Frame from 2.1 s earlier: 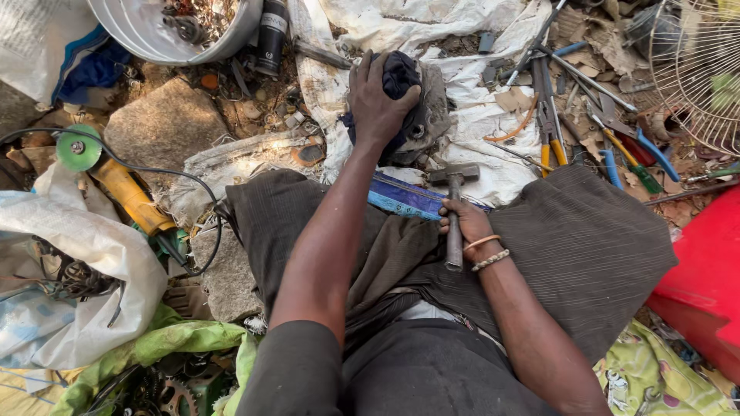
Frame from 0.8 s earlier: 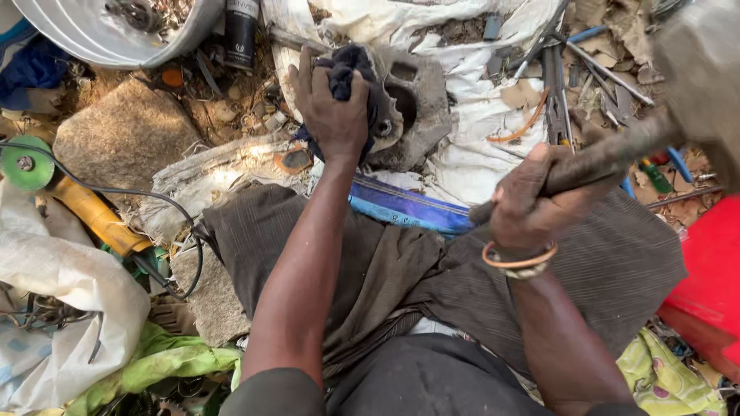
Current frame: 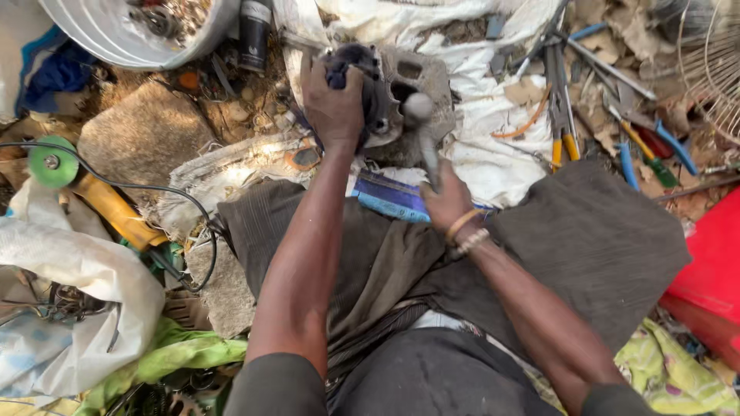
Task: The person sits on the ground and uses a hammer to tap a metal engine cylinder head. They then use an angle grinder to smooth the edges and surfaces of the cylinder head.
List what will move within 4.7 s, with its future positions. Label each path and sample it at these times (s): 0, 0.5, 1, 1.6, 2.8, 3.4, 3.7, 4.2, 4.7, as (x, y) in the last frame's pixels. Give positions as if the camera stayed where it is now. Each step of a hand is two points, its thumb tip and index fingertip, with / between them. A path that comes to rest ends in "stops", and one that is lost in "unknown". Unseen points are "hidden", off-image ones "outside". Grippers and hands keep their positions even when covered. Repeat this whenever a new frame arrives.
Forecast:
metal-handled hammer: (427, 141) (431, 139) (448, 142) (507, 150) (479, 144) (519, 193) (487, 230) (513, 214) (513, 214)
finned metal engine cylinder head: (370, 98) (375, 92) (363, 92) (392, 101) (388, 95) (381, 96) (374, 107) (381, 111) (406, 98)
dark navy rag: (350, 75) (364, 73) (356, 68) (367, 81) (361, 72) (364, 73) (298, 99) (346, 143) (364, 121)
left hand: (357, 76)/(345, 78) (370, 71)/(348, 63) (357, 69)/(347, 72) (367, 83)/(349, 83) (362, 71)/(342, 72) (361, 68)/(343, 71) (262, 86)/(262, 89) (329, 89)/(346, 110) (352, 83)/(348, 89)
right hand: (419, 180)/(433, 163) (420, 180)/(430, 166) (429, 182)/(439, 171) (465, 183)/(475, 188) (443, 164)/(462, 152) (485, 210)/(494, 209) (472, 231)/(479, 224) (411, 56)/(418, 77) (431, 29)/(432, 79)

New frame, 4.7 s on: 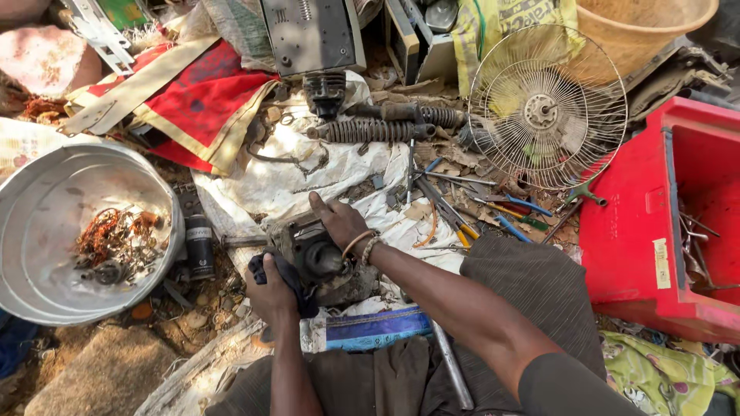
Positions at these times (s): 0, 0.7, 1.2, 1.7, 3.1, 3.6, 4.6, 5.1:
metal-handled hammer: (446, 350) (446, 350) (446, 350) (446, 350) (375, 268) (386, 270) (516, 250) (410, 318)
finned metal engine cylinder head: (314, 252) (336, 240) (335, 245) (336, 242) (322, 257) (322, 269) stops
dark navy rag: (289, 283) (292, 270) (294, 276) (339, 272) (270, 269) (270, 285) (260, 275) (262, 273)
left hand: (267, 260)/(265, 265) (280, 245)/(277, 246) (310, 262)/(294, 255) (330, 270)/(310, 263) (298, 232)/(282, 227) (292, 229)/(278, 223) (294, 231)/(282, 224) (298, 232)/(281, 223)
right hand: (311, 203)/(327, 230) (379, 286)/(382, 252) (378, 282)/(380, 261) (374, 290)/(353, 280) (369, 284)/(374, 251) (366, 278)/(373, 275) (467, 244)/(470, 252) (396, 336)/(405, 332)

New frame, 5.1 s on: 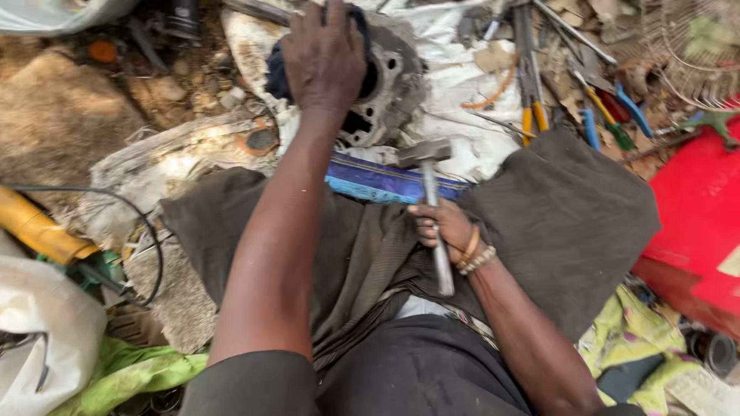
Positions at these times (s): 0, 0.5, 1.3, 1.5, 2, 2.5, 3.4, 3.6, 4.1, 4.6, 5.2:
metal-handled hammer: (432, 196) (433, 222) stops
finned metal engine cylinder head: (364, 87) (370, 84) (374, 84) (376, 82) (370, 87) (376, 85) (385, 84) (386, 87) (383, 80) (397, 97) (403, 100)
dark navy rag: (289, 64) (291, 61) (294, 61) (293, 60) (287, 66) (339, 63) (342, 91) (342, 92) (338, 98) (349, 100) (364, 97)
left hand: (354, 26)/(336, 1) (359, 30)/(344, 13) (364, 25)/outside (365, 29)/(350, 4) (361, 25)/outside (331, 59)/(314, 41) (326, 76)/(312, 73) (325, 75)/(308, 71) (318, 71)/(321, 79) (317, 71)/(321, 78) (348, 78)/(336, 68)
right hand: (412, 209)/(422, 208) (480, 144)/(479, 138) (498, 79)/(496, 77) outside (437, 157)/(439, 149) (436, 221)/(439, 209) (430, 120)/(431, 107) (418, 113)/(430, 95) (419, 95)/(424, 88) (429, 90)/(423, 84) (434, 141)/(443, 100)

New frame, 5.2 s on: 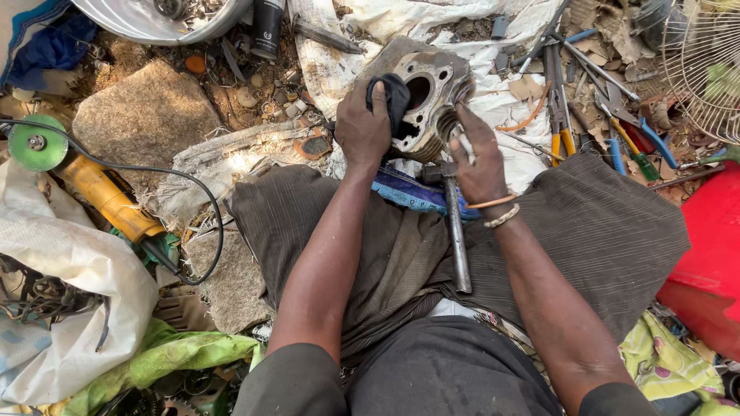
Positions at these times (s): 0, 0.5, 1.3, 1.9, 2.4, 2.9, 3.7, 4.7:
finned metal engine cylinder head: (424, 102) (426, 91) (411, 91) (445, 102) (451, 95) (451, 95) (425, 88) (414, 61)
dark navy rag: (391, 98) (391, 100) (371, 111) (349, 123) (471, 147) (447, 130) (397, 135) (380, 112)
left hand: (378, 80)/(369, 73) (372, 86)/(367, 89) (341, 70)/(350, 83) (405, 77)/(396, 84) (460, 124)/(450, 110) (442, 106)/(439, 96) (427, 144)/(368, 100) (406, 111)/(352, 94)
right hand: (450, 137)/(459, 102) (422, 137)/(458, 119) (466, 64)/(428, 35) (497, 107)/(484, 89) (512, 132)/(469, 113) (506, 183)/(482, 154) (474, 63)/(466, 52) (456, 30)/(459, 16)

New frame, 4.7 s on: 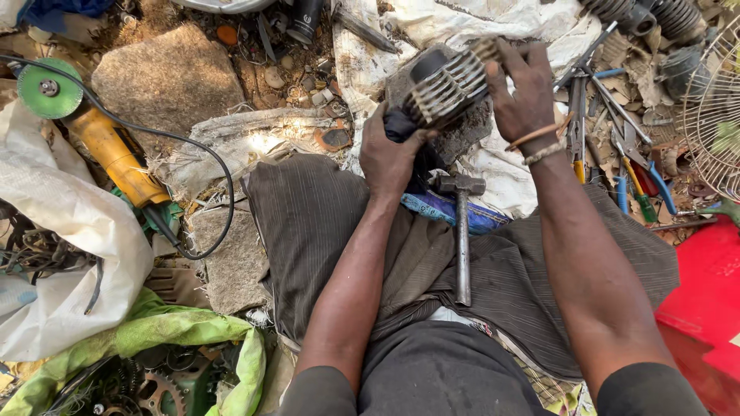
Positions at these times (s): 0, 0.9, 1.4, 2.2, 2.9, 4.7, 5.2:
finned metal engine cylinder head: (449, 86) (464, 103) (453, 104) (452, 88) stops
dark navy rag: (402, 127) (424, 130) (394, 102) (353, 96) (311, 110) stops
yellow angle grinder with green disc: (104, 144) (104, 144) (104, 144) (104, 144) (104, 144) outside hidden
left hand: (436, 132)/(382, 107) (447, 75)/(436, 56) (427, 105)/(421, 97) (304, 98)/(320, 90) (115, 77)/(79, 74) outside outside
right hand: (496, 63)/(498, 50) (451, 157)/(500, 140) (440, 157)/(471, 152) (487, 188)/(403, 172) (449, 203)/(430, 183) outside unknown

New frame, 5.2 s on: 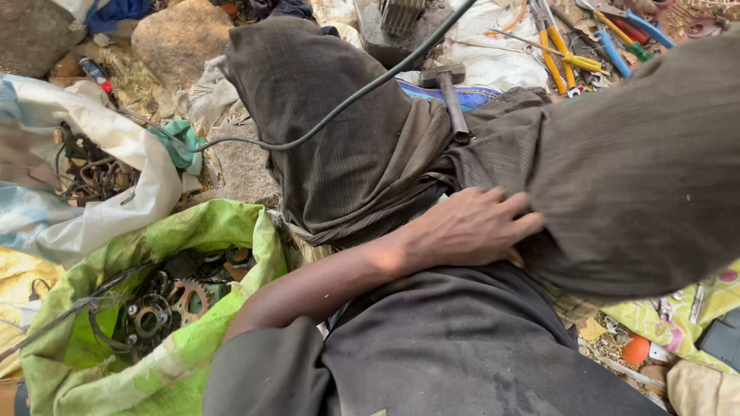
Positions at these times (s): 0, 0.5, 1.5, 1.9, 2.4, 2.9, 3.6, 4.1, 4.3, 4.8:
finned metal engine cylinder head: (400, 14) (400, 14) outside outside outside outside outside outside outside outside
left hand: (523, 264)/(536, 223) (667, 362)/(738, 361) (433, 3)/outside (401, 18)/outside (530, 30)/(510, 16) (572, 51)/(561, 28) (409, 20)/outside (400, 12)/outside (413, 19)/outside (406, 7)/outside

